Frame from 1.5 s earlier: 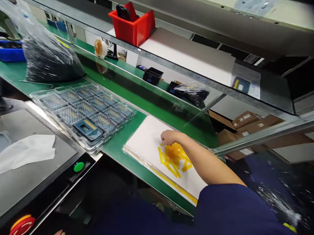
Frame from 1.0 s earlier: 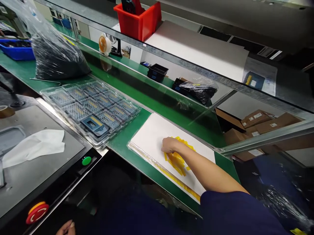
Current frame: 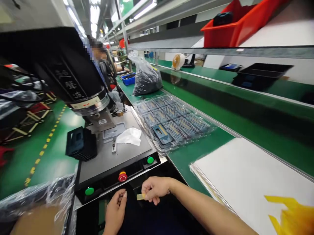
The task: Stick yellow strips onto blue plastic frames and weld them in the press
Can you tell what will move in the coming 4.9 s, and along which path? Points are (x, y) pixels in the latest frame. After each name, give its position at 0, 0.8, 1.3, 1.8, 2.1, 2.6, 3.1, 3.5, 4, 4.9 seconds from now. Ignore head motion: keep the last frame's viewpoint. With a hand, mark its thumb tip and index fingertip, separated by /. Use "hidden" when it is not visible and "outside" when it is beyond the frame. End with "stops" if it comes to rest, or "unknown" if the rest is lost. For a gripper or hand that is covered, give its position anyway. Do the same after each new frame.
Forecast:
yellow strip: (142, 196) (148, 197) (142, 192) (135, 192) (139, 184) (134, 185) (128, 196) (129, 196) (130, 198) (131, 188)
blue plastic frame: (75, 139) (78, 136) (57, 154) (115, 203) (120, 197) (127, 194) (130, 192) (131, 190) (132, 193) (133, 183)
left hand: (127, 194)/(126, 190) (87, 139)/(68, 141) (80, 155)/(56, 156) (107, 200)/(111, 201) (115, 194)/(117, 190) (127, 196)/(123, 187) (135, 196)/(132, 188) (132, 190)/(134, 186) (133, 190)/(131, 187) (132, 207)/(129, 196)
right hand: (147, 201)/(146, 199) (153, 193)/(150, 197) (145, 192)/(147, 196) (135, 191)/(135, 194) (136, 183)/(138, 185) (138, 189)/(139, 189) (136, 197)/(137, 198) (138, 196)/(137, 201) (140, 200)/(136, 194) (144, 197)/(136, 175)

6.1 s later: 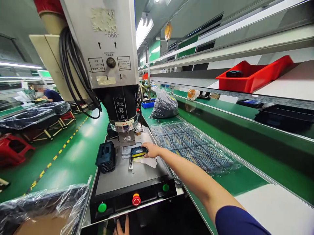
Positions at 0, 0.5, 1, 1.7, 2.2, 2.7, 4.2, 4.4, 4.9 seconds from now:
yellow strip: (139, 155) (134, 150) (130, 150) (129, 150) (130, 150) (130, 150) hidden hidden (129, 150)
blue plastic frame: (139, 152) (134, 148) (130, 148) (130, 148) (135, 148) (135, 148) (135, 148) (135, 148) (128, 149)
right hand: (145, 157)/(140, 148) (141, 152)/(136, 144) (133, 150)/(131, 145) (133, 153)/(134, 151) (135, 158)/(136, 151) (163, 192)/(155, 171) (161, 193)/(155, 171) (157, 181)/(155, 171) (137, 153)/(138, 149)

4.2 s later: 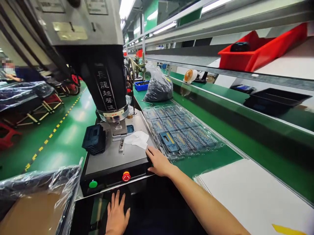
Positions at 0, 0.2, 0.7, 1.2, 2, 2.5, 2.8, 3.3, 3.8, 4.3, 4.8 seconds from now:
yellow strip: hidden hidden (121, 133) (120, 133) (121, 153) (135, 199) (135, 200) (133, 202) (128, 202) (176, 131) (180, 134)
blue plastic frame: (127, 130) (127, 130) (119, 131) (118, 132) (118, 154) (137, 204) (138, 205) (135, 209) (133, 210) (175, 136) (178, 138)
left hand: (125, 209)/(125, 195) (126, 208)/(125, 194) (125, 208)/(125, 194) (126, 208)/(125, 193) (123, 207)/(123, 199) (130, 194)/(131, 194) (130, 195)/(129, 196) (133, 198)/(123, 190) (126, 196)/(126, 195) (123, 201)/(122, 202) (124, 202)/(122, 201)
right hand: (150, 170)/(145, 151) (147, 160)/(146, 152) (128, 135)/(130, 132) (123, 132)/(126, 131) (127, 157)/(129, 158) (136, 194)/(141, 199) (140, 198)/(140, 198) (138, 195)/(134, 200) (143, 229)/(134, 202) (175, 144)/(179, 135) (176, 141)/(180, 138)

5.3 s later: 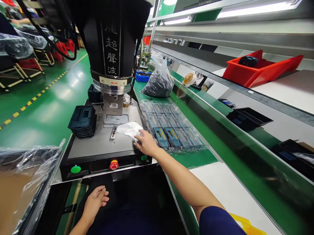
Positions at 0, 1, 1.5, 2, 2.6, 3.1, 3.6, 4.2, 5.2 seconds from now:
yellow strip: hidden hidden (237, 217) (212, 190) (146, 175) (143, 179) (143, 180) (131, 175) (119, 178)
blue plastic frame: (81, 117) (81, 117) (81, 117) (81, 117) (81, 117) (83, 115) (69, 133) (123, 186) (124, 181)
right hand: (135, 144)/(135, 137) (192, 174)/(192, 174) (247, 231)/(239, 219) (213, 190)/(206, 179) (144, 172)/(142, 168) (144, 175)/(140, 171) (142, 176)/(140, 171) (136, 184)/(131, 181) (125, 198)/(125, 178)

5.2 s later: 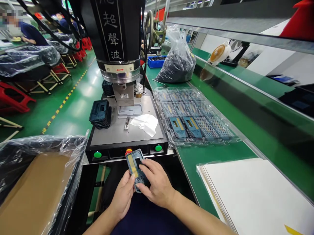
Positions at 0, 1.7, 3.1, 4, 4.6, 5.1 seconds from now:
yellow strip: (133, 166) (127, 112) stops
blue plastic frame: (138, 170) (129, 110) (132, 109) stops
left hand: (134, 173)/(137, 165) (114, 171)/(117, 168) (115, 164)/(104, 153) (125, 180)/(125, 169) stops
right hand: (139, 184)/(139, 167) (132, 111)/(131, 107) (153, 148)/(156, 154) (155, 150)/(158, 157) (150, 142)/(153, 147) (133, 115)/(136, 113)

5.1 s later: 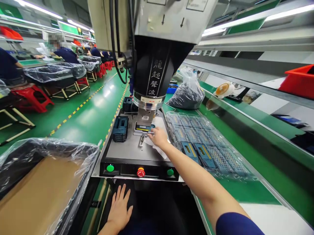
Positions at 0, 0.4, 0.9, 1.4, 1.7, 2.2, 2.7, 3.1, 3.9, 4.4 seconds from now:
yellow strip: (143, 129) (141, 129) (140, 130) (145, 195) (147, 193) (147, 195) (144, 197) (139, 193) (215, 147) (221, 154)
blue plastic frame: (145, 128) (143, 127) (142, 128) (145, 195) (148, 200) (148, 202) (144, 204) (141, 200) (212, 150) (218, 156)
left hand: (129, 206)/(130, 190) (129, 206)/(130, 190) (128, 207)/(130, 190) (133, 196)/(133, 186) (144, 192)/(142, 196) (143, 189)/(140, 195) (141, 189)/(135, 185) (136, 185)/(134, 188) (130, 194)/(127, 193) (130, 195)/(127, 193)
right hand: (148, 134)/(151, 132) (145, 129)/(147, 131) (145, 131)/(145, 133) (151, 191)/(154, 196) (152, 196)/(152, 196) (151, 195)/(150, 193) (150, 194)/(146, 197) (147, 218)/(144, 188) (211, 158)/(220, 151) (216, 160)/(226, 158)

